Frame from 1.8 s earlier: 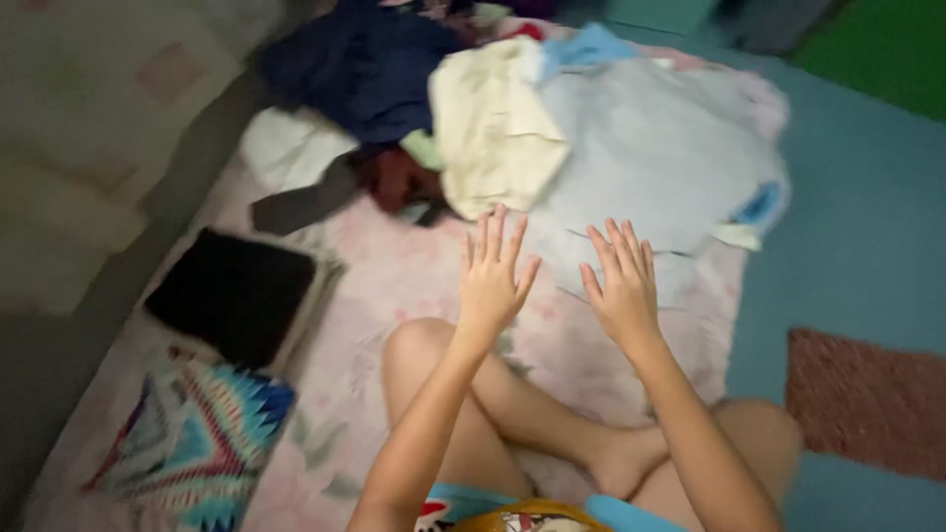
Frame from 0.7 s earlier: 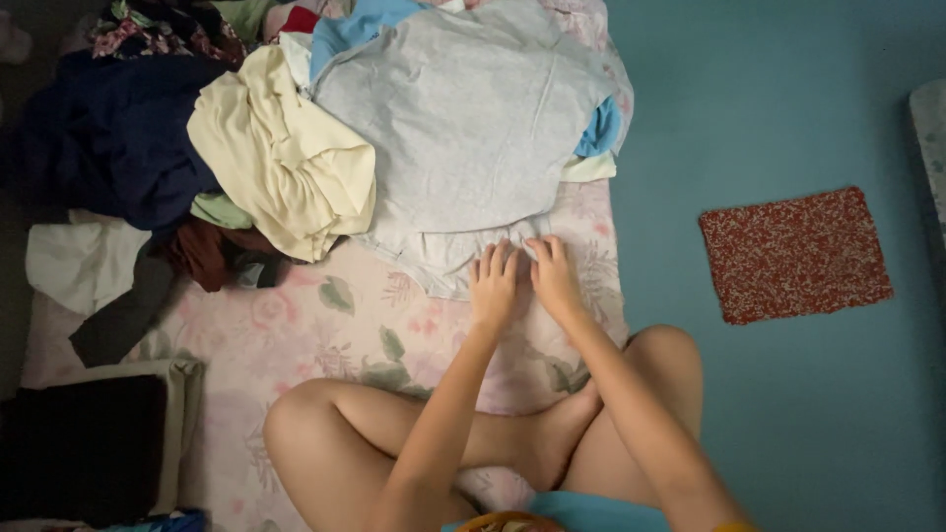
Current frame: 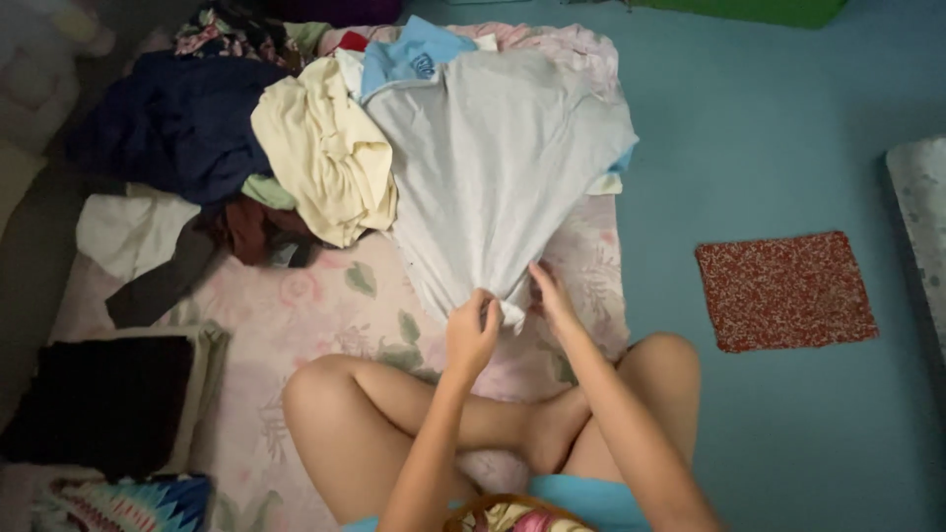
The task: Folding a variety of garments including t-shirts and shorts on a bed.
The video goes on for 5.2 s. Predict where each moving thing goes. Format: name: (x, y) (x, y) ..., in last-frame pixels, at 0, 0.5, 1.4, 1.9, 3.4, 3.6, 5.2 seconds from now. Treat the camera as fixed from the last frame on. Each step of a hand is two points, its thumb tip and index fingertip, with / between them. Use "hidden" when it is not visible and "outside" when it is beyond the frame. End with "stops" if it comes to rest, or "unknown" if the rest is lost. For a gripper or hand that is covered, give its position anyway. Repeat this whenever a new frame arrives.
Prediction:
light grey t-shirt with green rabbit print: (488, 170) (456, 245) (492, 354) (457, 262) (428, 365) (431, 400) (449, 275)
left hand: (494, 301)/(493, 302) (377, 417)/(376, 415) (199, 283)/(205, 271) (89, 226)/(70, 186) (565, 508)/(575, 497) outside (12, 180)/(14, 174)
right hand: (533, 264)/(530, 261) (584, 240)/(567, 234) (790, 236)/(748, 211) (734, 375)/(709, 334) (563, 345)/(559, 338) (533, 338)/(528, 335) (802, 80)/(825, 41)

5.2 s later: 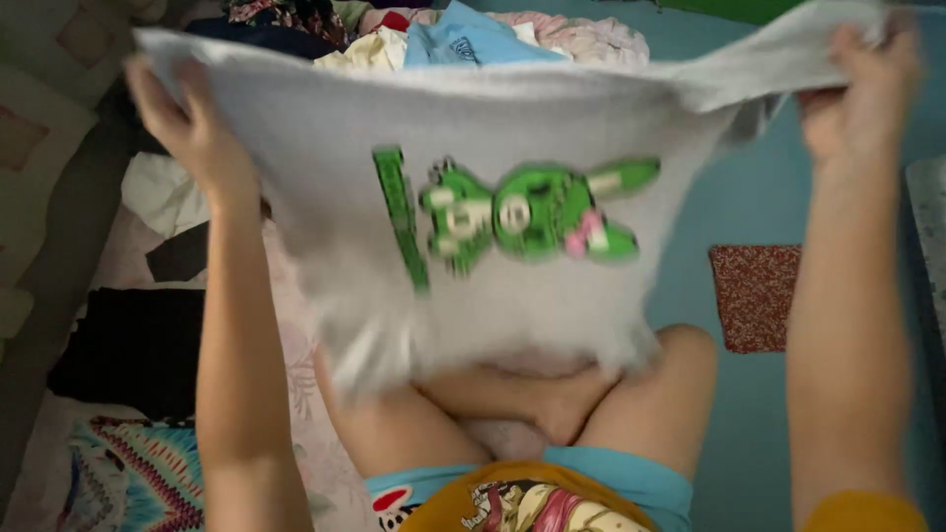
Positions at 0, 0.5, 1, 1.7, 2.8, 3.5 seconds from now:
light grey t-shirt with green rabbit print: (503, 214) (487, 154) (501, 241) (503, 249) (496, 260) (523, 229)
left hand: (181, 68)/(179, 66) (261, 241)/(260, 245) (321, 334)/(325, 323) (334, 286)/(339, 284) (349, 341)/(339, 345) (252, 254)/(237, 248)
right hand: (844, 39)/(866, 7) (767, 225)/(773, 203) (699, 361)/(683, 340) (649, 248)/(638, 240) (666, 312)/(667, 296) (839, 180)/(850, 159)

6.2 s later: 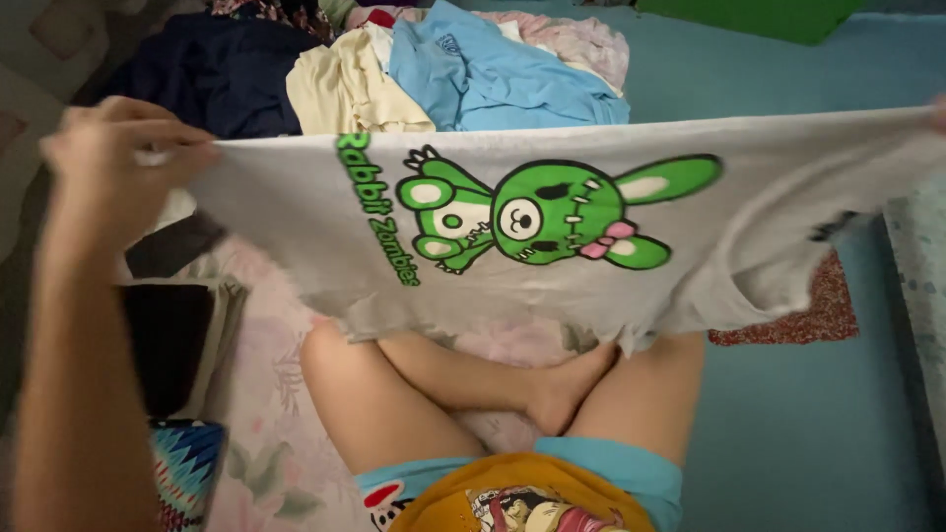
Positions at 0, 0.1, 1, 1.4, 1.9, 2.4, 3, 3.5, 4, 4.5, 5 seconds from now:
light grey t-shirt with green rabbit print: (525, 229) (536, 221) (466, 222) (474, 255) (484, 266) (485, 264) (487, 272) (480, 274) stops
left hand: (205, 154)/(196, 143) (238, 153)/(231, 139) (282, 285)/(281, 279) (319, 327)/(315, 323) (388, 302)/(388, 289) (529, 321)/(549, 291) (532, 304)/(529, 289) (536, 331)/(525, 321) (533, 343)/(522, 320) (527, 336)/(510, 309) (536, 350)/(540, 316)

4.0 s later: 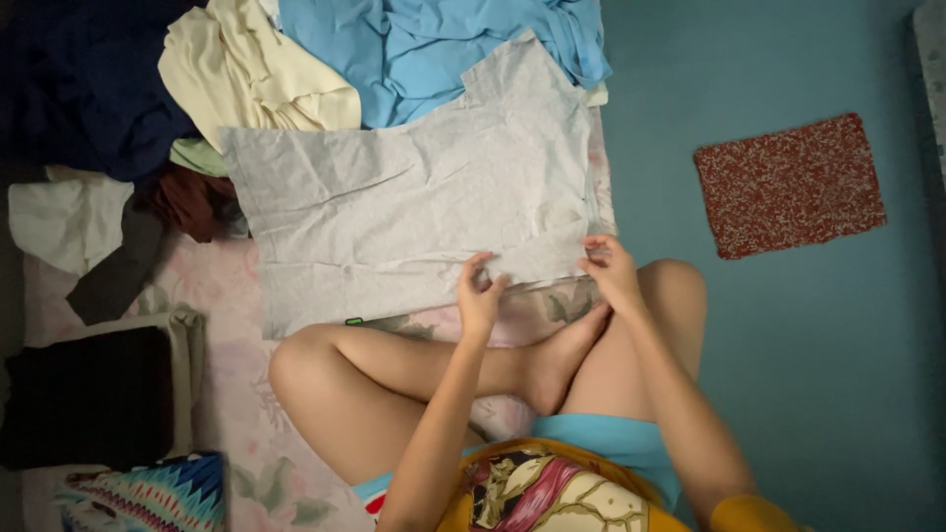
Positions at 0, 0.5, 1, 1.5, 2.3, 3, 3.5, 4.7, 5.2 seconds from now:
light grey t-shirt with green rabbit print: (426, 210) (427, 211) (427, 214) (427, 214) (420, 211) (428, 250) (433, 256) stops
left hand: (507, 278)/(490, 255) (496, 278)/(471, 253) (512, 286)/(509, 248) (455, 249)/(431, 205) (303, 156)/(287, 129) (273, 249)/(280, 247) (275, 283)/(279, 274) (248, 232)/(246, 228) (285, 290)/(247, 301)
right hand: (579, 261)/(587, 242) (573, 264)/(572, 238) (514, 284)/(522, 242) (523, 203)/(543, 157) (522, 69)/(513, 56) (573, 241)/(559, 228) (572, 284)/(555, 257) (600, 161)/(606, 146) (520, 277)/(527, 234)

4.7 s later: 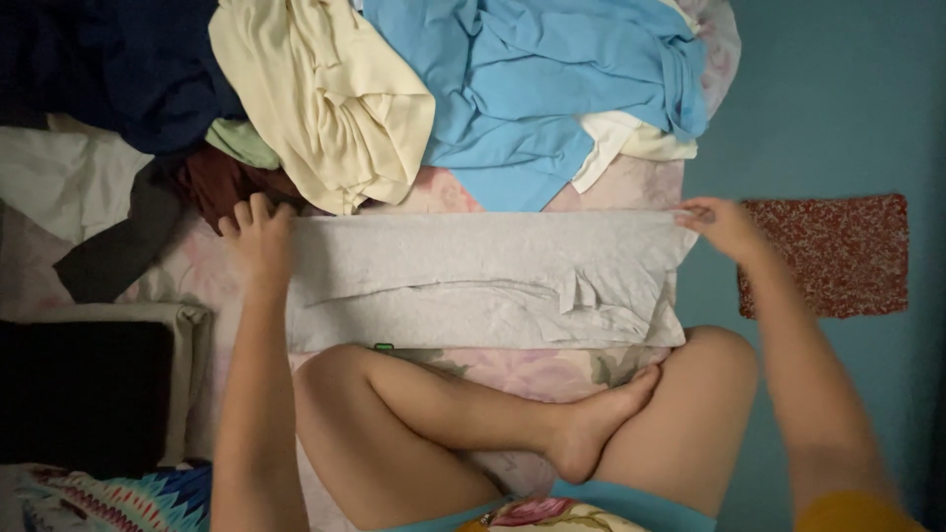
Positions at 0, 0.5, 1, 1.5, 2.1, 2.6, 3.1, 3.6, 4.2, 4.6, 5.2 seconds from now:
light grey t-shirt with green rabbit print: (485, 281) (487, 279) (482, 283) (494, 286) (493, 284) (503, 279) (512, 273) (515, 275) (509, 270) stops
left hand: (288, 220)/(286, 216) (315, 288)/(271, 292) (291, 284)/(276, 274) (329, 263)/(312, 231) (418, 239)/(389, 198) (463, 266)/(450, 231) (588, 320)/(604, 310) (580, 314)/(592, 309) (570, 298)/(576, 293) (567, 296)/(572, 293) (570, 308)/(593, 300)
right hand: (677, 220)/(683, 204) (579, 332)/(597, 289) (627, 309)/(626, 287) (635, 354)/(620, 299) (671, 245)/(685, 232) (674, 310)/(688, 270) (656, 340)/(653, 322) (665, 343)/(661, 327) (632, 339)/(645, 328) (654, 324)/(663, 324) (653, 330)/(668, 311)

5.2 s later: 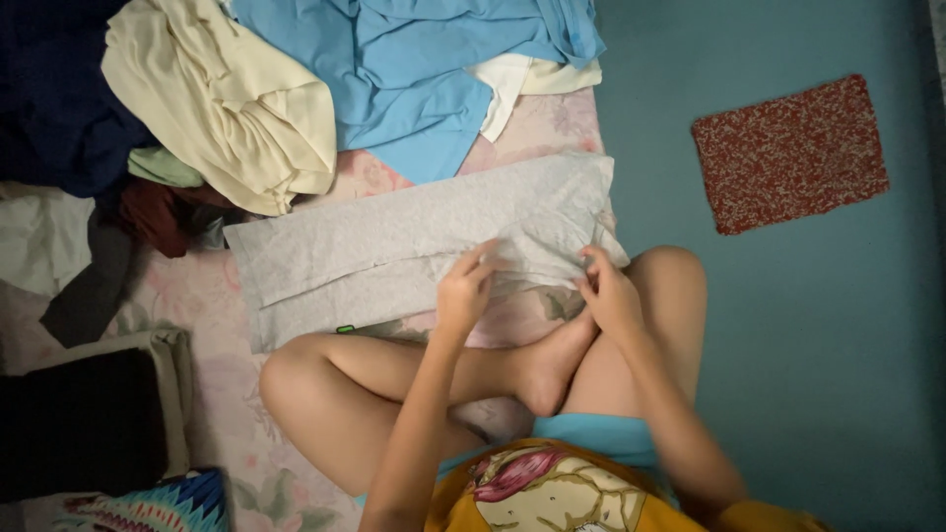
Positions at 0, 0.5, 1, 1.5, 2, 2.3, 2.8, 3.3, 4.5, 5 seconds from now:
left hand: (487, 276)/(503, 262) (487, 280)/(503, 258) (491, 237)/(489, 225) (496, 192)/(473, 177) (501, 193)/(490, 170) (569, 188)/(571, 171) (558, 169)/(552, 157) (502, 216)/(492, 183) (265, 281)/(233, 256) (250, 285)/(233, 286)
right hand: (579, 277)/(589, 255) (576, 285)/(567, 271) (585, 244)/(589, 231) (575, 164)/(578, 154) (577, 174)/(585, 172) (581, 185)/(588, 174) (579, 193)/(589, 187) (515, 225)/(518, 185) (309, 280)/(305, 231) (255, 285)/(254, 237)

